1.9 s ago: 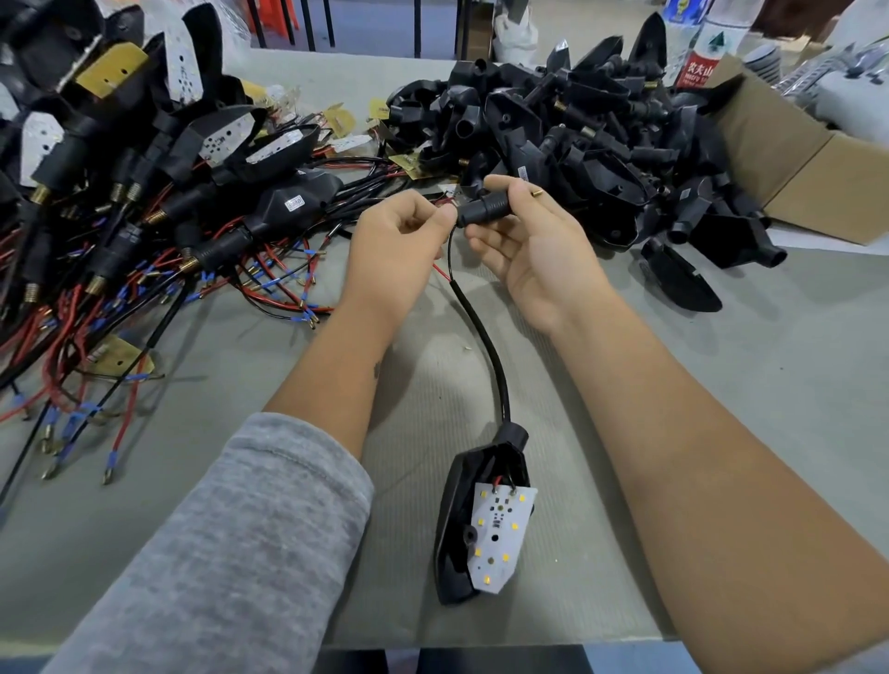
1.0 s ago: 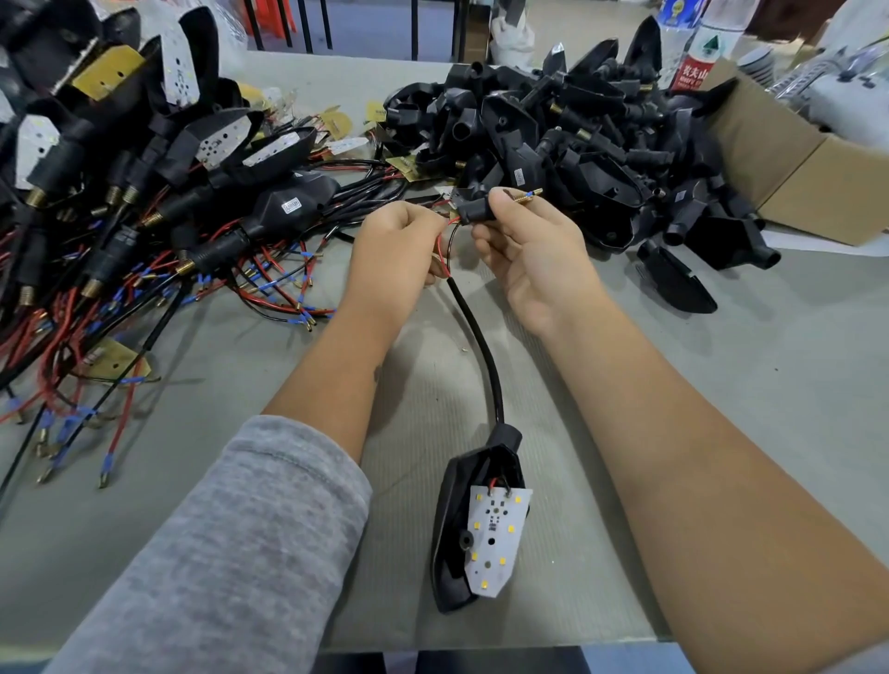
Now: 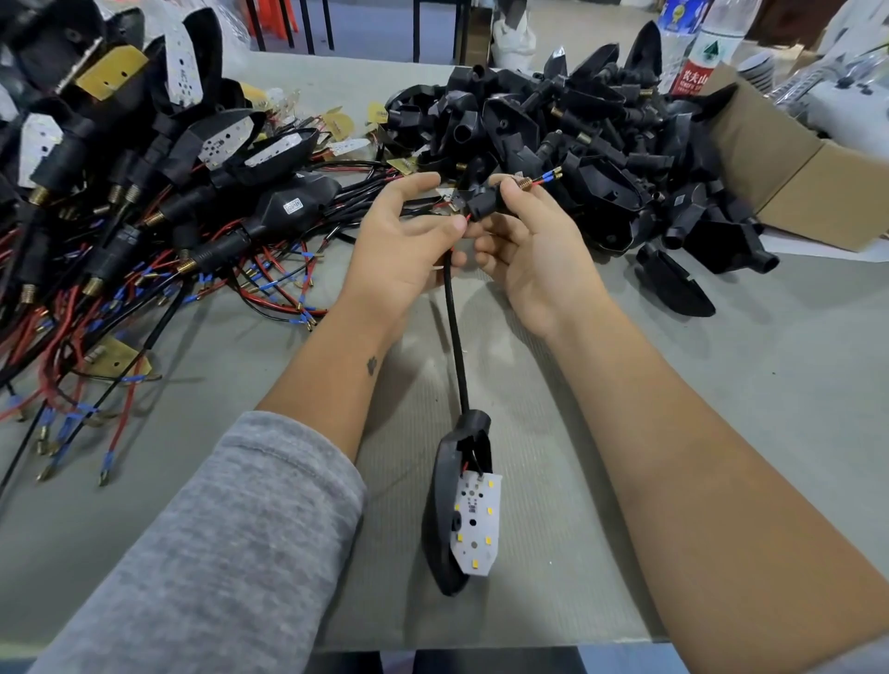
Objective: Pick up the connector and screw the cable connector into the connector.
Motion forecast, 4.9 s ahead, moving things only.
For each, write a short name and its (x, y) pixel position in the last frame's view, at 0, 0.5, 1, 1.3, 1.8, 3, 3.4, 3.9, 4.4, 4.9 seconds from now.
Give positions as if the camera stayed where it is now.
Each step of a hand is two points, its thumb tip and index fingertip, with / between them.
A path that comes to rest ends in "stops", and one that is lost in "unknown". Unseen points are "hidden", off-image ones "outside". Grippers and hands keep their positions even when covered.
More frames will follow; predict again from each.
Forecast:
black lamp housing with LED board and cable: (461, 506) (405, 477) (402, 451) (390, 435) (384, 436) (384, 437) (380, 440) (388, 399) (408, 338) (399, 322)
black connector with brass thread: (488, 203) (517, 205) (518, 212) (518, 219) (492, 228) (455, 241) (467, 253) (476, 259) (483, 272) (456, 254)
left hand: (459, 218)/(437, 183) (476, 233)/(486, 238) (455, 241)/(469, 246) (450, 242)/(475, 244) (468, 229)/(484, 239) (430, 192)/(472, 215) (480, 226)/(503, 251) (475, 233)/(500, 266) (482, 247)/(498, 294) (461, 221)/(486, 245)
right hand: (505, 185)/(487, 190) (553, 188)/(518, 182) (556, 191)/(523, 188) (559, 195)/(527, 192) (567, 189)/(533, 199) (468, 211)/(458, 221) (508, 201)/(492, 207) (546, 184)/(530, 187) (569, 189)/(558, 193) (462, 232)/(449, 230)

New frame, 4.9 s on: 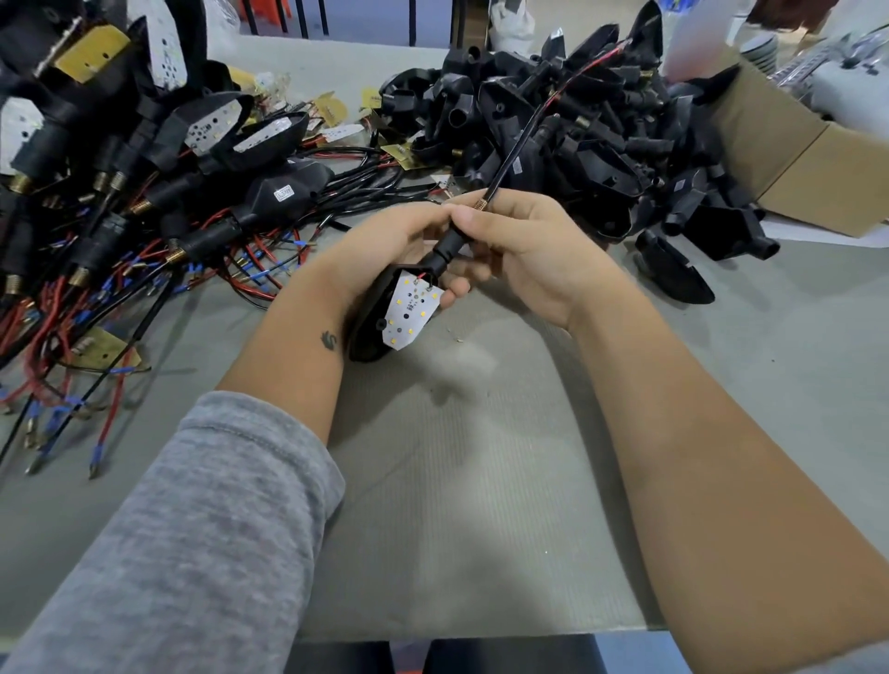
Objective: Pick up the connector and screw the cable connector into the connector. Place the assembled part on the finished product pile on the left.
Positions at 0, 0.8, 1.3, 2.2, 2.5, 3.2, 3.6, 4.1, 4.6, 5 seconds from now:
black lamp housing with LED board and cable: (393, 311) (433, 231) (452, 212) (452, 211) (446, 203) (401, 183) (366, 188) (351, 140) outside outside
black connector with brass thread: (451, 242) (518, 180) (550, 184) (547, 191) (550, 184) (502, 188) (460, 199) (420, 193) (147, 86) (47, 142)
left hand: (456, 207)/(481, 232) (392, 168)/(403, 173) (464, 214)/(459, 200) (452, 220)/(447, 201) (451, 215)/(445, 190) (394, 190)/(394, 172) (371, 178)/(358, 166) (394, 159)/(420, 174) (142, 66)/(177, 69) outside
right hand: (457, 219)/(444, 217) (483, 191)/(514, 179) (511, 184)/(541, 181) (507, 187)/(536, 189) (512, 180)/(539, 180) (520, 170)/(500, 187) (476, 185)/(465, 185) (423, 203)/(404, 183) (221, 252)/(152, 192) (294, 246)/(291, 245)

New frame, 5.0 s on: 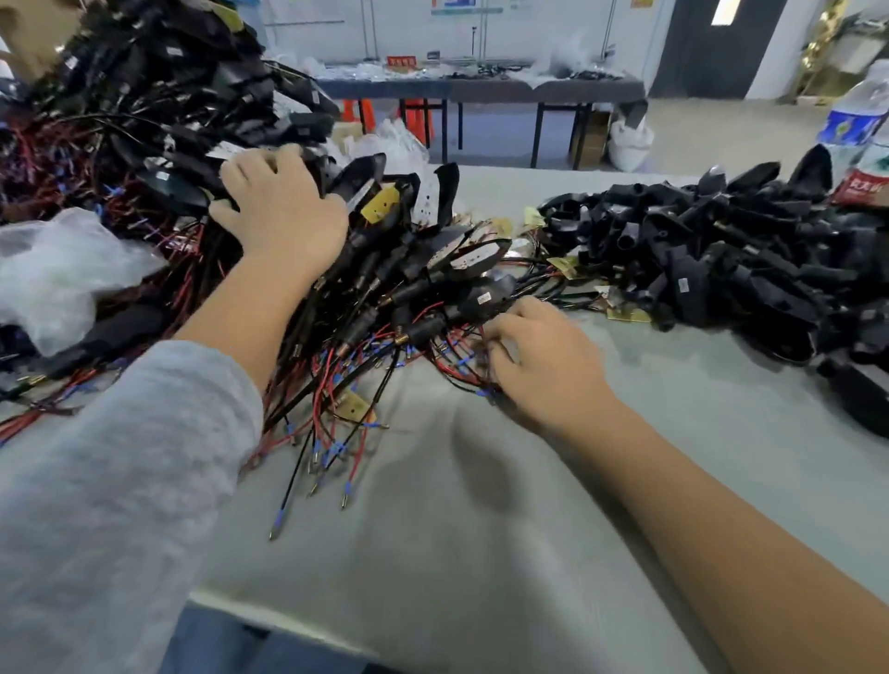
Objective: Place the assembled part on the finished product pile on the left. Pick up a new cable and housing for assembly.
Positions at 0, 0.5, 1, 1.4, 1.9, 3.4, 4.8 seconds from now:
black lamp housing with LED board and cable: (289, 164) (291, 220) (291, 220) (291, 220) (291, 220) hidden hidden
black connector with brass thread: (359, 262) (280, 292) (280, 292) (280, 292) (280, 292) hidden hidden
black cable with LED board and red lead: hidden (549, 307) (593, 315) (617, 306) (781, 365) (790, 428) (777, 426)
black lamp housing shell: hidden hidden hidden (678, 338) hidden (646, 338) (608, 306)
left hand: (323, 200)/(294, 166) (526, 331)/(540, 308) (539, 338)/(539, 339) (526, 328)/(524, 350) (654, 311)/(658, 299) (650, 349)/(620, 311) (618, 310)/(606, 297)
right hand: (492, 340)/(486, 338) (570, 323)/(563, 319) (660, 302)/(656, 301) (751, 276)/(753, 283) (666, 318)/(654, 323) (680, 307)/(656, 307) (644, 307)/(639, 311)

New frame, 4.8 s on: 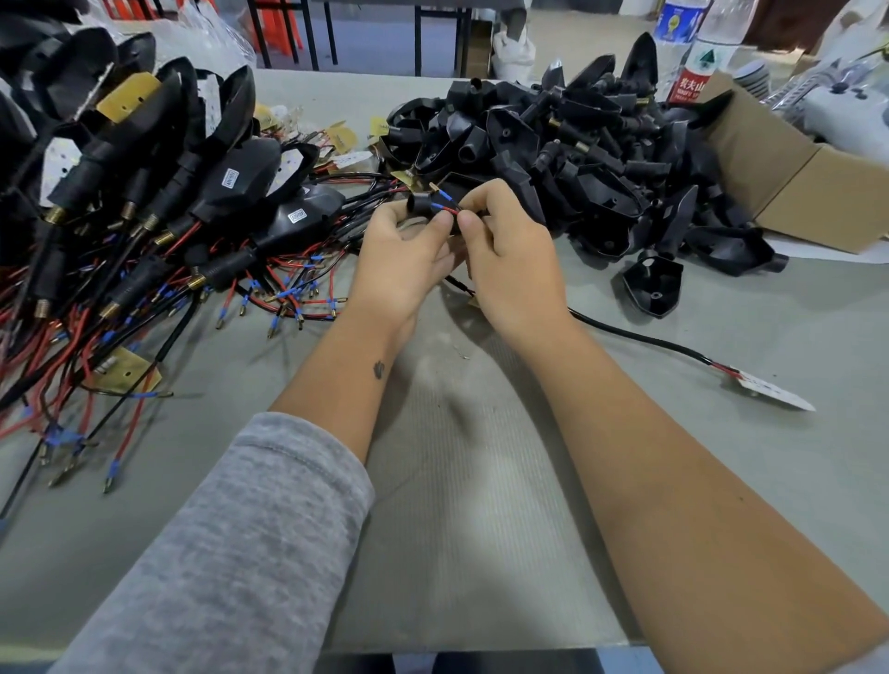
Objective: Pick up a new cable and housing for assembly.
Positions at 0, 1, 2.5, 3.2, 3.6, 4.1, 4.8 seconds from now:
black cable with LED board and red lead: (590, 321) (593, 301) (458, 218) (372, 186) (289, 196) (298, 176) (285, 205)
black lamp housing shell: (433, 215) (451, 223) (472, 237) (466, 237) (423, 215) (443, 227) (437, 229)
left hand: (444, 218)/(436, 207) (452, 220)/(441, 215) (434, 200)/(456, 195) (431, 202)/(454, 206) (356, 200)/(385, 190) (378, 200)/(402, 185) (372, 195)/(390, 203)
right hand: (465, 212)/(464, 218) (477, 208)/(465, 218) (443, 239)/(463, 219) (442, 249)/(459, 213) (497, 228)/(498, 208) (505, 210)/(498, 211) (475, 215)/(479, 216)

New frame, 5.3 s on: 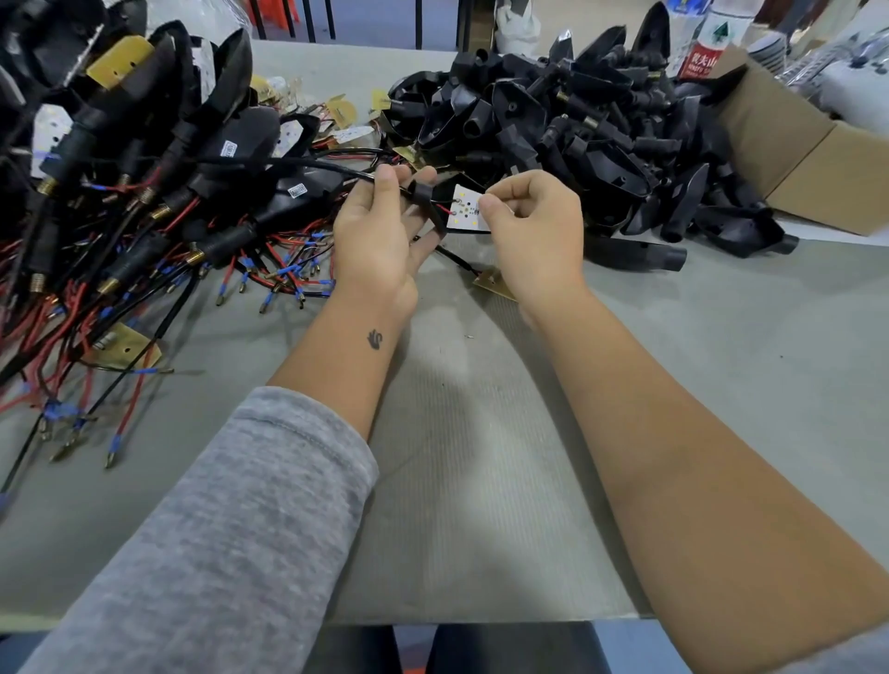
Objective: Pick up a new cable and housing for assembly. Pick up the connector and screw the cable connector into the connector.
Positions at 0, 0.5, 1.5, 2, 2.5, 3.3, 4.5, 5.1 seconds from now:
black cable with LED board and red lead: (299, 163) (344, 148) (429, 171) (433, 180) (462, 194) (429, 233) (411, 320) (410, 319)
black lamp housing shell: (458, 204) (461, 226) (460, 293) (464, 298) (478, 318) (528, 384) (500, 438) (491, 446)
black connector with brass thread: hidden hidden (489, 199) (479, 204) (493, 232) (457, 268) (541, 185) (526, 189)
left hand: (388, 173)/(414, 180) (400, 174)/(432, 183) (445, 221)/(457, 206) (448, 227)/(457, 204) (471, 237)/(470, 230) (370, 162)/(403, 166) (468, 188)/(474, 203) (472, 196)/(474, 216)
right hand: (486, 198)/(484, 199) (462, 220)/(489, 194) (503, 208)/(483, 168) (472, 210)/(468, 184) (497, 215)/(487, 212) (431, 247)/(442, 250) (545, 169)/(540, 179) (524, 171)/(521, 180)

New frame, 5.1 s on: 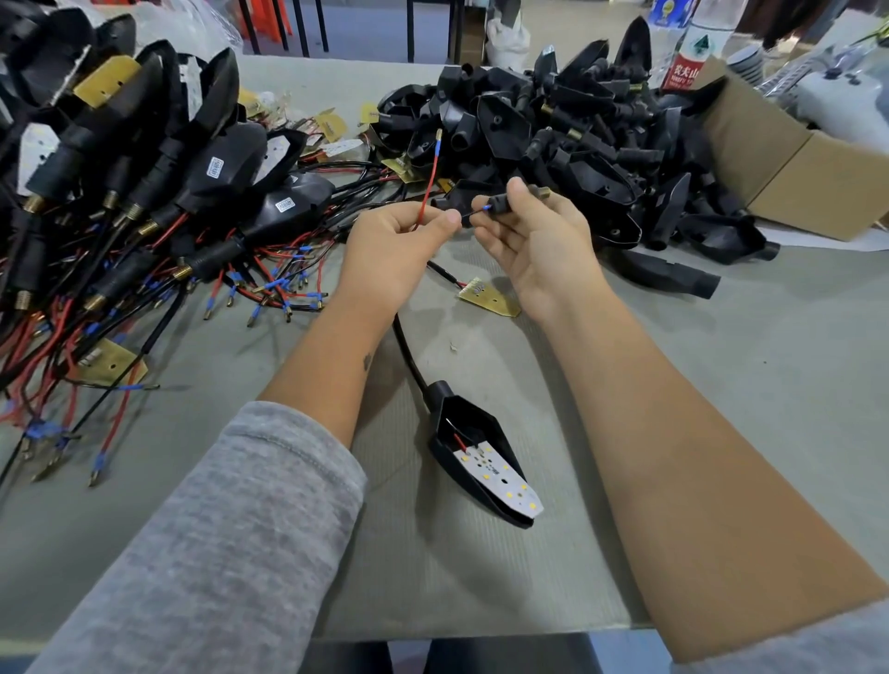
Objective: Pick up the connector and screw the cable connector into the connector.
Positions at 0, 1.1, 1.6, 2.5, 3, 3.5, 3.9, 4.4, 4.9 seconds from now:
black cable with LED board and red lead: (399, 331) (432, 315) (460, 342) (466, 340) (461, 340) (441, 341) (447, 337) stops
black lamp housing shell: (481, 456) (476, 499) (480, 557) (484, 569) (484, 571) (482, 573) (487, 574) (486, 571) (482, 564)
black connector with brass thread: (511, 202) (482, 202) (495, 205) (496, 199) (489, 216) (481, 218) (473, 208) (482, 209) (483, 213)
left hand: (458, 209)/(461, 229) (399, 172)/(419, 158) (426, 210)/(431, 189) (443, 231)/(455, 231) (446, 233)/(434, 223) (441, 227)/(419, 215) (435, 215)/(416, 210) (448, 230)/(430, 204) (455, 235)/(434, 209)
right hand: (509, 184)/(507, 193) (472, 192)/(472, 196) (485, 192)/(486, 199) (485, 185)/(481, 193) (477, 206)/(476, 203) (476, 199)/(472, 203) (487, 180)/(456, 190) (500, 185)/(486, 197) (502, 168)/(463, 205)

